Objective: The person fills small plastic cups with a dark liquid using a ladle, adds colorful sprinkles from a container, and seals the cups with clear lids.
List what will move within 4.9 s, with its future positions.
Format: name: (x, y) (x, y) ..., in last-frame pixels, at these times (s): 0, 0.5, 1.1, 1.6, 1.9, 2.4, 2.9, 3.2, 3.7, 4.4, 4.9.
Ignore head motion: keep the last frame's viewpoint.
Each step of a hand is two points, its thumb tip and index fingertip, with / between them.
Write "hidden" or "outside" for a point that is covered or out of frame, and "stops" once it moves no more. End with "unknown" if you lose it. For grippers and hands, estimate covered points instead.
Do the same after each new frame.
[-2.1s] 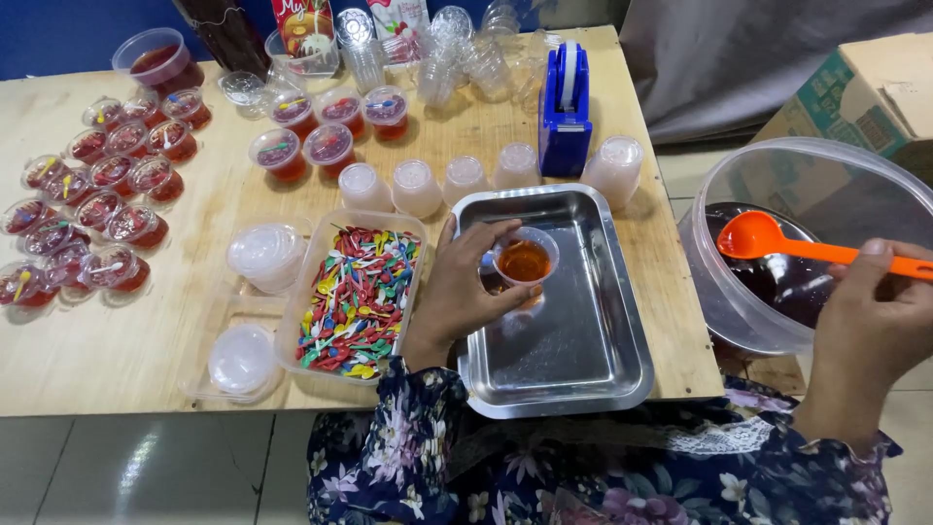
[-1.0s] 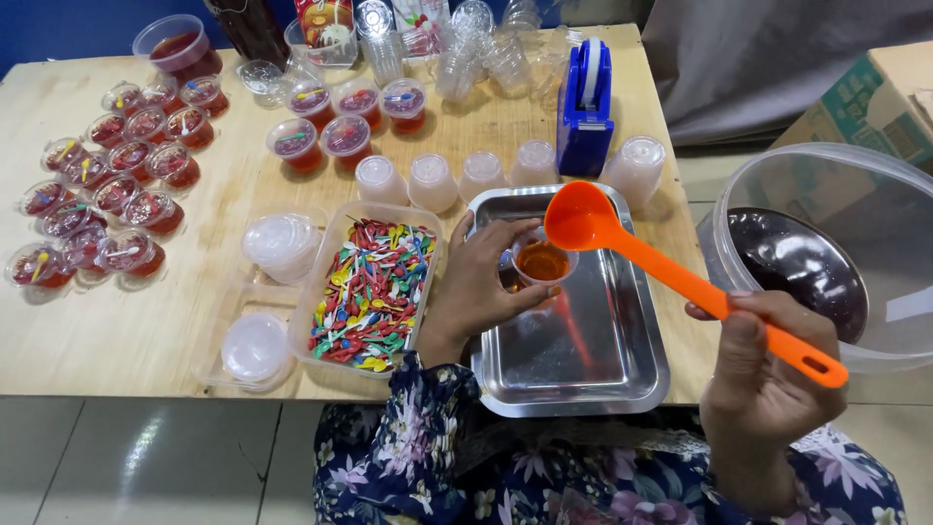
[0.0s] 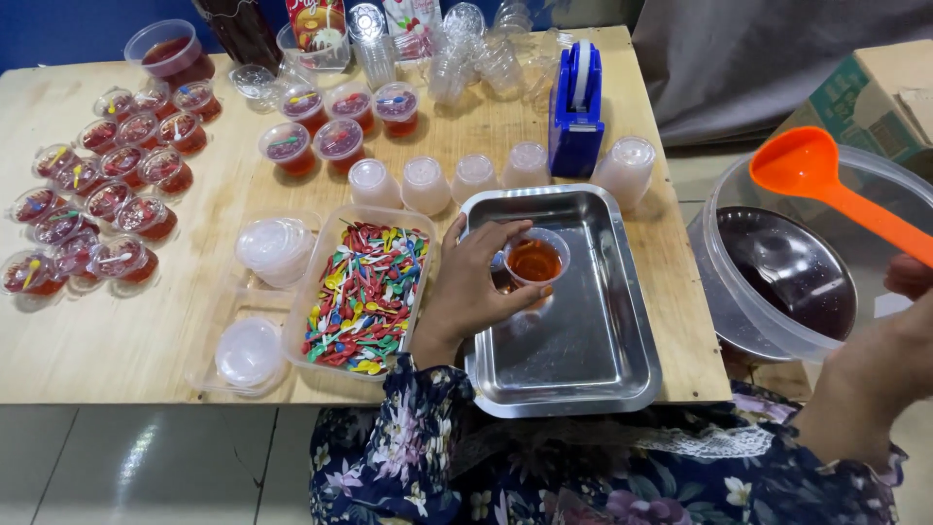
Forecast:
orange plastic ladle: (860, 209) (788, 252) (803, 254) (746, 257) (706, 259) (610, 279) (795, 224) (820, 229) (785, 244) (809, 237) (849, 226)
right hand: outside/(902, 268) (833, 242)/(832, 251) (867, 237)/(862, 248) unknown

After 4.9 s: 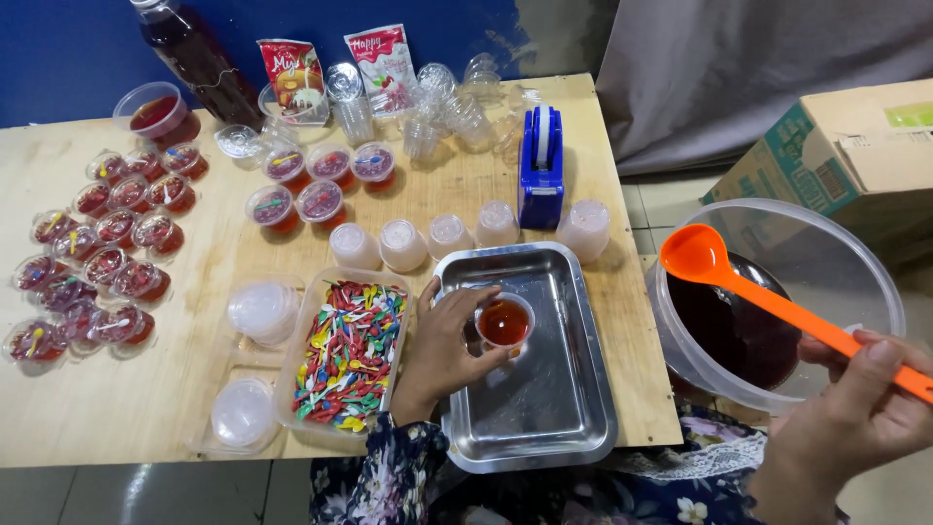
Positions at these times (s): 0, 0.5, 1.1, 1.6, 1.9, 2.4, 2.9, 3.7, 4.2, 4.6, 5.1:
orange plastic ladle: (768, 302) (596, 339) (588, 329) (568, 325) (561, 330) (536, 350) stops
clear round plastic lid: (242, 411) (242, 411) (242, 411) (242, 411) (242, 411) (242, 411) (242, 411) (234, 410) (232, 409) (229, 414) (216, 416)
left hand: (516, 351)/(502, 289) (519, 353)/(501, 293) (512, 355)/(498, 297) (513, 357)/(497, 290) (502, 372)/(485, 310) (360, 436)/(344, 390) (172, 492)/(171, 445) (96, 473)/(127, 415) (101, 468)/(115, 413) (109, 465)/(123, 411) (175, 433)/(155, 402)
right hand: (890, 341)/(867, 340) (658, 389)/(651, 375) (633, 391)/(631, 378) (619, 370)/(620, 358) (627, 382)/(627, 367) (495, 409)/(493, 398) (220, 413)/(210, 407) (245, 387)/(245, 379) (244, 392)/(244, 379) (238, 394)/(235, 382) (229, 382)/(223, 370)

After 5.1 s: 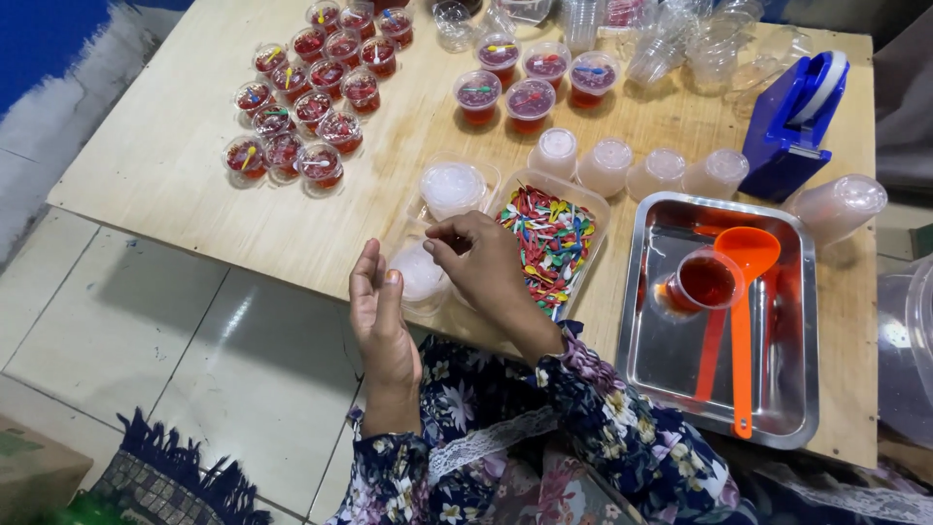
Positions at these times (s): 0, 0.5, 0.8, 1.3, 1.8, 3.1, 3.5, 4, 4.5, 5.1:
small clear plastic cup: (704, 281) (704, 281) (704, 281) (704, 281) (711, 285) (698, 324) (698, 333) (701, 327) stops
clear round plastic lid: (417, 271) (453, 269) (570, 293) (726, 296) (725, 277) (710, 318) (710, 328) (713, 323) stops
left hand: (397, 271)/(374, 239) (449, 285)/(434, 260) (548, 301)/(541, 271) (695, 315)/(707, 266) (704, 292)/(713, 249) (699, 319)/(695, 302) (698, 325)/(703, 294) (705, 326)/(710, 283) (713, 325)/(702, 277) (698, 298)/(710, 266)
right hand: (432, 245)/(430, 232) (492, 261)/(496, 244) (605, 288)/(612, 271) (748, 291)/(755, 277) (750, 285)/(751, 258) (734, 328)/(730, 300) (731, 341)/(732, 309) (732, 321)/(725, 296) (730, 301)/(723, 278) (726, 327)/(733, 299)

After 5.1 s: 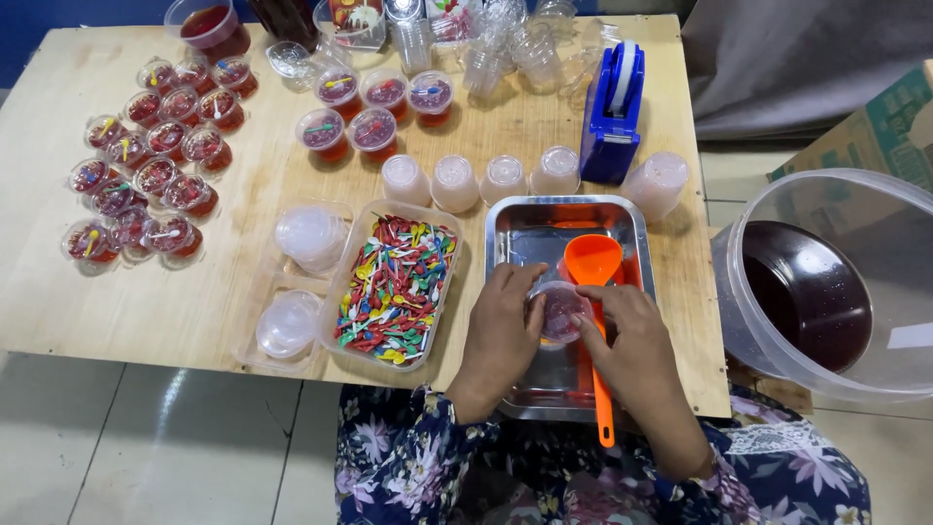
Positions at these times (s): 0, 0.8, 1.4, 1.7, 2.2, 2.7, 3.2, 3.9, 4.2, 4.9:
left hand: (540, 297)/(544, 265) (549, 314)/(546, 277) (546, 299)/(540, 263) (545, 297)/(547, 269) (543, 313)/(543, 284) (559, 331)/(534, 295) (539, 308)/(530, 276) (548, 320)/(539, 294) (557, 333)/(539, 300) (540, 316)/(531, 288)
right hand: (575, 317)/(579, 289) (571, 291)/(571, 263) (575, 318)/(575, 285) (574, 311)/(571, 282) (571, 300)/(570, 275) (565, 292)/(564, 271) (570, 319)/(572, 294) (572, 298)/(571, 272) (566, 293)/(573, 268) (575, 320)/(580, 299)

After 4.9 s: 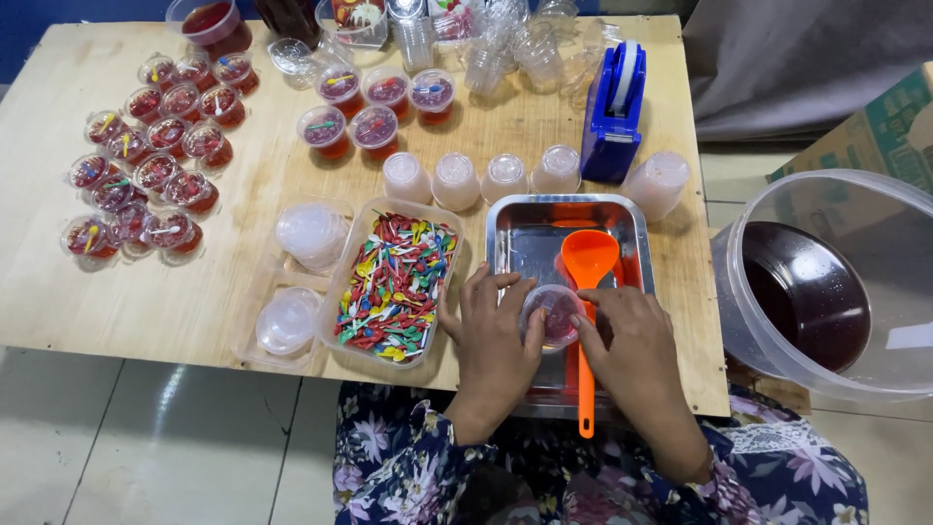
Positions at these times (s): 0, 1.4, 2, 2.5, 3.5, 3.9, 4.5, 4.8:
left hand: (539, 313)/(531, 285) (538, 317)/(533, 290) (546, 324)/(531, 293) (535, 334)/(521, 296) (385, 313)/(371, 284) (399, 320)/(388, 296) (401, 315)/(386, 288) (393, 313)/(393, 288)
right hand: (574, 317)/(579, 296) (572, 316)/(572, 293) (567, 296)/(568, 287) (565, 302)/(566, 283) (400, 295)/(396, 284) (402, 295)/(404, 293) (407, 296)/(400, 291) (406, 286)/(399, 283)

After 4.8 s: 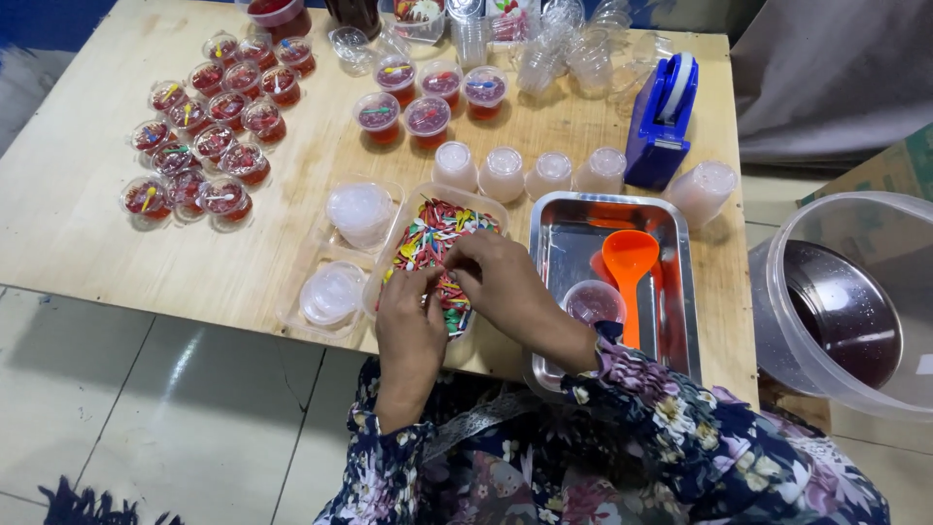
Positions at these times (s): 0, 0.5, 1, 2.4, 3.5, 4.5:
tiny plastic spoon: (443, 268) (498, 281) (591, 303) stops
left hand: (437, 295)/(441, 271) (498, 292)/(501, 284) (584, 317)/(588, 307) (582, 322)/(585, 321) stops
right hand: (456, 269)/(449, 265) (508, 277)/(502, 266) (601, 298)/(596, 285) (595, 314)/(594, 308) stops

